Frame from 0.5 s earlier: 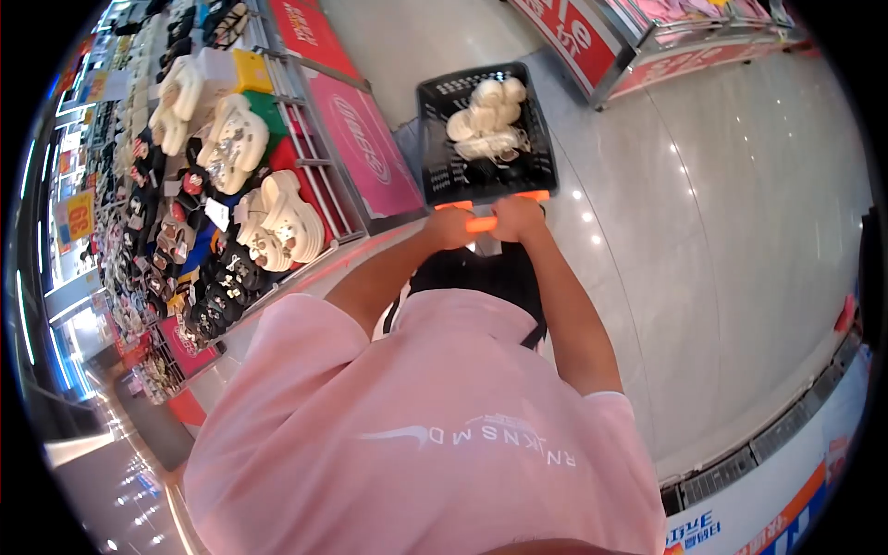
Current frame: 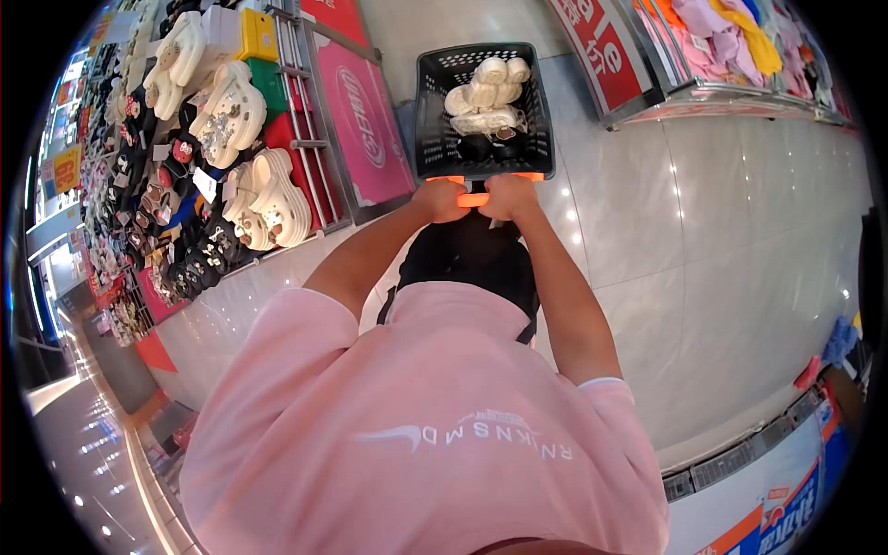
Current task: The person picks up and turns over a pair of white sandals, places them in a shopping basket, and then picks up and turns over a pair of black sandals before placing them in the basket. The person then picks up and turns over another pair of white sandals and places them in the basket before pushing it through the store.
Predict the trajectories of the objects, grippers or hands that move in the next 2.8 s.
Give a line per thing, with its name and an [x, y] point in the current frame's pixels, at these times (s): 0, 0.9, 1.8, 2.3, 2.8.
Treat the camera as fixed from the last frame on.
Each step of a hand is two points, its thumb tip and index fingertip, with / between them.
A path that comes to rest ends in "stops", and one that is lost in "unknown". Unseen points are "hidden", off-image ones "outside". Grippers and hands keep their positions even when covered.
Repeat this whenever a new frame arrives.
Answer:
black shopping basket with orange handle: [484, 118] [434, 26] outside outside outside
left hand: [465, 211]/[458, 205] [453, 99]/[451, 97] [427, 4]/[421, 9] outside outside
right hand: [489, 205]/[494, 199] [475, 95]/[480, 88] outside/[441, 1] outside outside

